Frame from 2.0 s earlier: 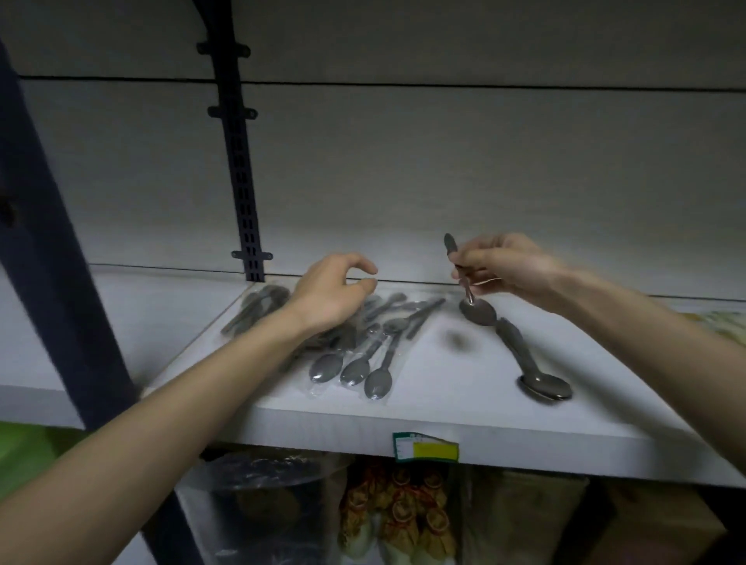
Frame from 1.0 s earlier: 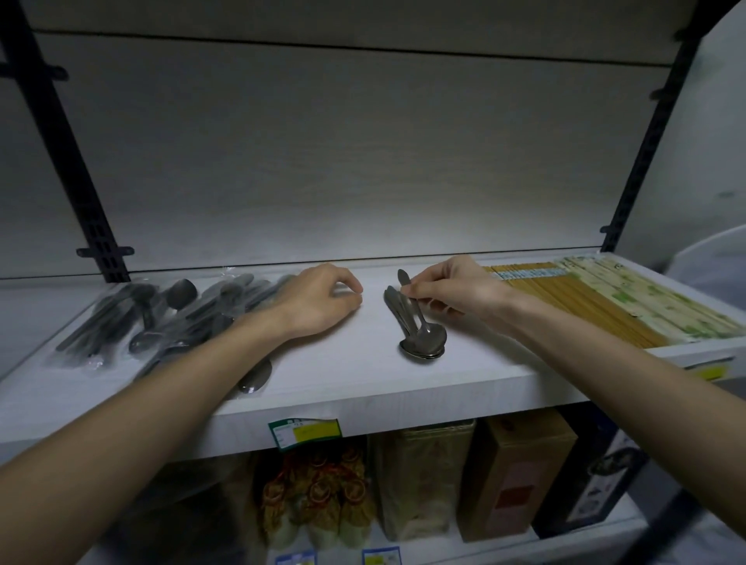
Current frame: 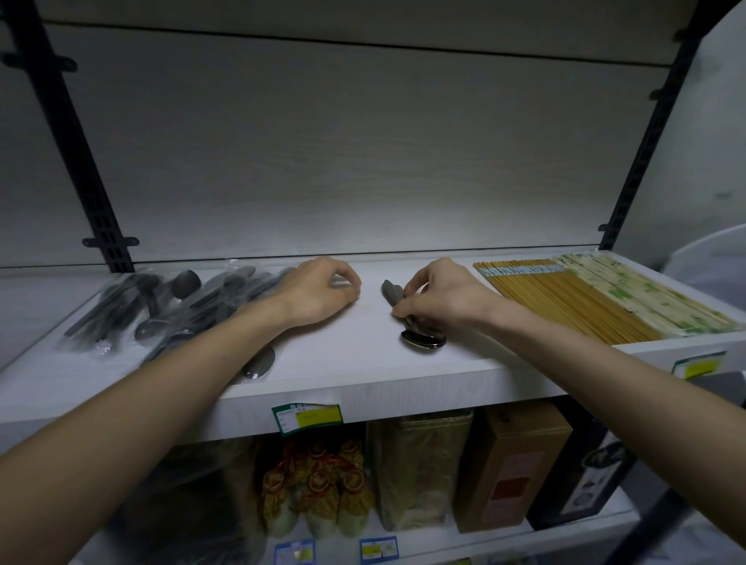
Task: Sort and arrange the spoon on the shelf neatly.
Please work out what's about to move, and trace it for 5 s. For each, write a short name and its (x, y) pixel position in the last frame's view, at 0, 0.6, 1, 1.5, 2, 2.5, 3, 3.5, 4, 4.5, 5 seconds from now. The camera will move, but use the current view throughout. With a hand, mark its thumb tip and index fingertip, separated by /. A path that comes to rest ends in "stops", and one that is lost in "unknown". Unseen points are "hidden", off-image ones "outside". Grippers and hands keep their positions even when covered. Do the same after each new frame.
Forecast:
plastic-wrapped small spoon: hidden hidden hidden hidden hidden hidden hidden (276, 286) (304, 268) (313, 304) (315, 329)
plastic-wrapped small spoon: hidden hidden hidden hidden hidden hidden hidden hidden (251, 280) (254, 259) (244, 258)
left hand: (358, 288)/(360, 288) (383, 300)/(395, 285) (392, 303)/(401, 294) (397, 306)/(402, 275) (385, 302)/(394, 269) (361, 289)/(374, 264) (245, 282)/(236, 281) (236, 300)/(231, 272) (253, 291)/(242, 274) (237, 267)/(237, 269) (220, 258)/(224, 264)
right hand: (394, 311)/(408, 308) (401, 302)/(410, 303) (405, 297)/(413, 291) (408, 298)/(412, 286) (401, 307)/(406, 292) (400, 271)/(399, 273) (271, 293)/(308, 296) (269, 291)/(290, 288) (322, 282)/(322, 276) (333, 310)/(331, 303) (317, 277)/(314, 262)

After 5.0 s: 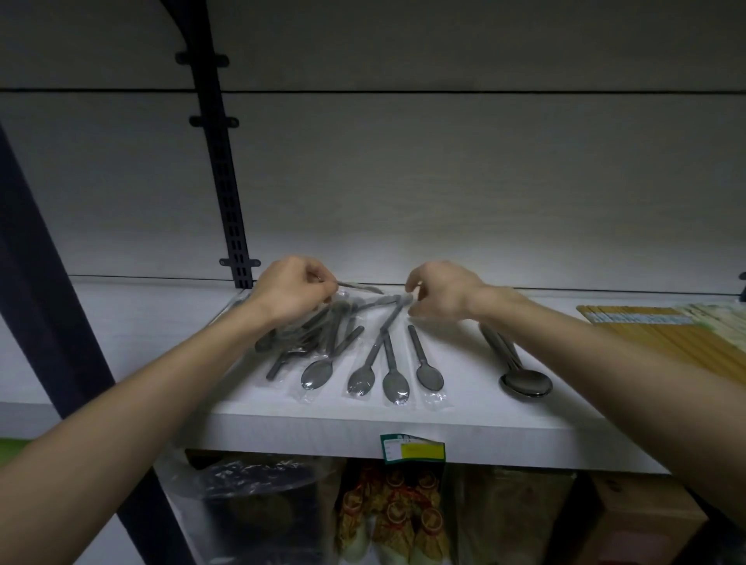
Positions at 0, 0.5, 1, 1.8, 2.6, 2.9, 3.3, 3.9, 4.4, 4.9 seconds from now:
plastic-wrapped small spoon: (351, 285) (328, 289) (333, 275) (391, 302) (403, 351) stops
plastic-wrapped small spoon: (395, 311) (376, 305) (398, 281) (419, 315) (424, 343) stops
plastic-wrapped small spoon: hidden hidden hidden hidden hidden (304, 309) (301, 310) (306, 301) (283, 268) (316, 265)
bunch of plastic-wrapped spoons: hidden hidden hidden hidden (350, 320) (350, 320) (333, 324) (344, 324) (330, 324) (363, 248)
left hand: (332, 285)/(335, 290) (317, 295)/(319, 282) (310, 265)/(315, 268) (383, 259)/(374, 278) (313, 310)/(308, 297) (291, 302)/(287, 289) (295, 300)/(289, 302) (292, 297)/(283, 301) (268, 261)/(274, 264) (292, 265)/(296, 261)
right hand: (414, 308)/(411, 293) (396, 304)/(383, 304) (430, 273)/(418, 273) (420, 311)/(423, 320) (365, 317)/(345, 300) (354, 311)/(322, 299) (344, 311)/(330, 306) (365, 315)/(342, 308) (343, 305)/(347, 306) (382, 261)/(380, 264)

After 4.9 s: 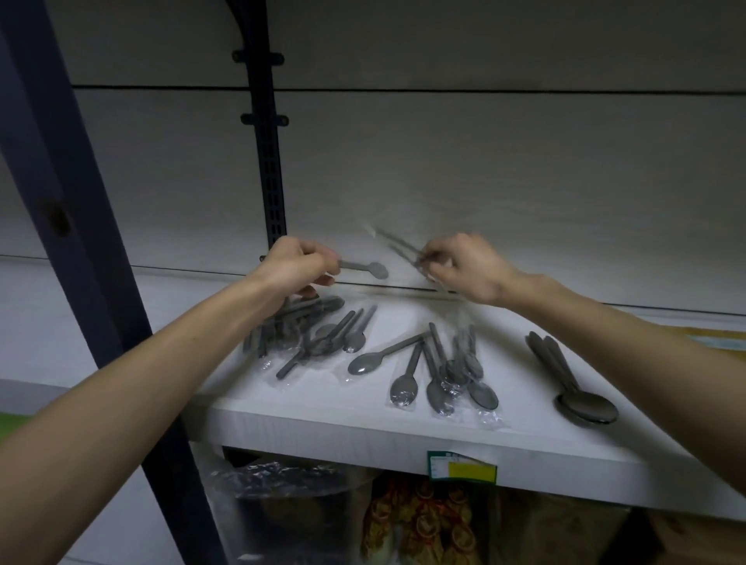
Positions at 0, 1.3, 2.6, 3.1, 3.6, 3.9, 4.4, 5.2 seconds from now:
plastic-wrapped long spoon: (302, 353) (302, 353) (335, 358) (339, 344) (389, 294) (399, 339) hidden hidden
left hand: (335, 266)/(339, 262) (331, 297)/(319, 292) (349, 351)/(344, 348) (329, 356)/(325, 349) (381, 293)/(390, 296) (391, 302)/(409, 304) (318, 325)/(289, 330) (300, 295)/(306, 310)
right hand: (426, 266)/(423, 268) (400, 309)/(394, 311) (402, 333)/(392, 337) (402, 328)/(392, 323) (451, 254)/(431, 246) (447, 283)/(430, 284) (346, 318)/(331, 302) (353, 301)/(347, 300)

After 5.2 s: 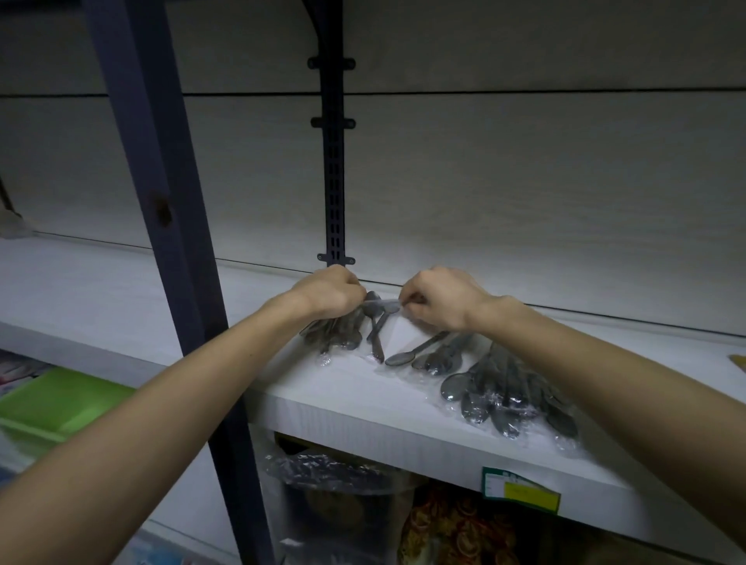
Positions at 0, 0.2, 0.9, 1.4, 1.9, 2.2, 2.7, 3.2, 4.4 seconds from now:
stack of steel spoons: (661, 429) (661, 429) (661, 429) (661, 429) (661, 429) (661, 429) (661, 429) (661, 429) (650, 419)
plastic-wrapped small spoon: (389, 305) (419, 280) (438, 323) stops
large steel spoon: (374, 330) (374, 330) (382, 327) (428, 265) (646, 283) outside (680, 403) (666, 414) (653, 414)
left hand: (356, 294)/(360, 309) (355, 283)/(351, 294) (389, 308)/(370, 314) (410, 251)/(408, 257) (584, 268)/(589, 277) (626, 308)/(599, 337) (598, 361)/(587, 366) (606, 371)/(597, 376) (632, 378)/(612, 383)
right hand: (407, 304)/(401, 303) (439, 287)/(433, 287) (450, 301)/(456, 312) (486, 287)/(483, 299) (655, 292)/(645, 296) (734, 278)/(745, 301) (612, 352)/(634, 366) (630, 373)/(647, 390) (644, 393)/(642, 395)

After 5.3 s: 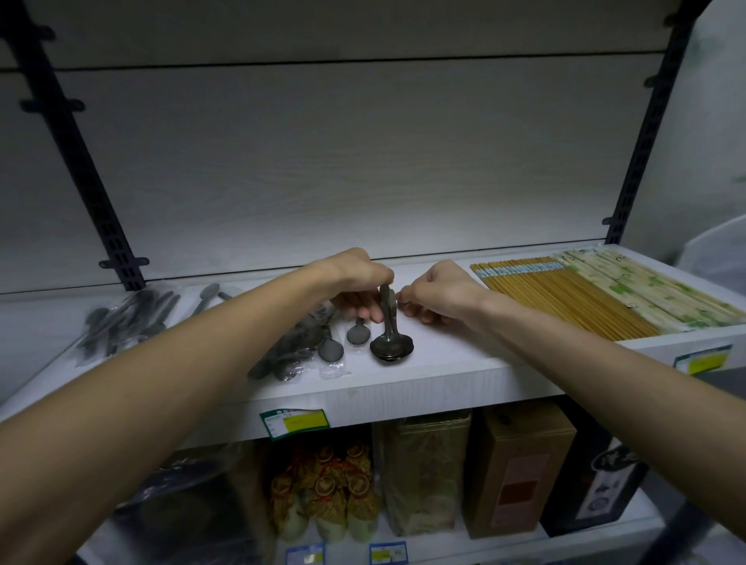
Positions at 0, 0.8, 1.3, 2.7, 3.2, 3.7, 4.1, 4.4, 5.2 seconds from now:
stack of steel spoons: (389, 326) (395, 328) (376, 311) stops
plastic-wrapped small spoon: (202, 302) (202, 302) (202, 302) (202, 302) (186, 310) (187, 270) (214, 263) (214, 307) hidden
plastic-wrapped long spoon: hidden hidden hidden hidden (134, 305) (127, 309) (123, 292) (113, 285) (122, 299)
left hand: (384, 281)/(381, 303) (389, 286)/(389, 310) (366, 264)/(362, 285) (118, 295)/(116, 303) (120, 308)/(120, 301) (108, 302)/(121, 304) (115, 297)/(121, 291) (105, 289)/(109, 283) (117, 296)/(116, 290)
right hand: (398, 294)/(404, 310) (407, 299)/(405, 313) (402, 274)/(401, 286) (167, 293)/(192, 295) (156, 313)/(181, 303) (186, 276)/(193, 276) (219, 267)/(214, 265) (225, 273)/(208, 278) (184, 299)/(165, 302)

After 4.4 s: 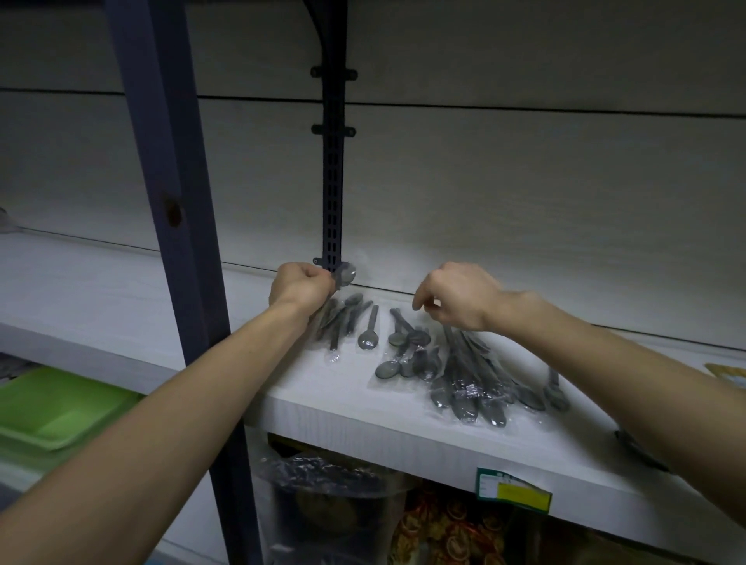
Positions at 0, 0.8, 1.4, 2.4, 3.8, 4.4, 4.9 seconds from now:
plastic-wrapped long spoon: (333, 284) (333, 297) (348, 292) (328, 298) (408, 293) (404, 328) (404, 328)
plastic-wrapped long spoon: (337, 328) (337, 328) (337, 328) (337, 328) (337, 328) (321, 339) (368, 296)
left hand: (329, 287)/(333, 282) (332, 294)/(333, 289) (355, 291)/(358, 280) (329, 313)/(336, 313) (391, 291)/(414, 283) (333, 329)/(319, 323) (382, 288)/(379, 286)
right hand: (430, 299)/(409, 298) (388, 313)/(370, 311) (424, 311)/(407, 313) (393, 322)/(381, 317) (475, 282)/(483, 299) (439, 304)/(455, 322) (481, 299)/(496, 314)

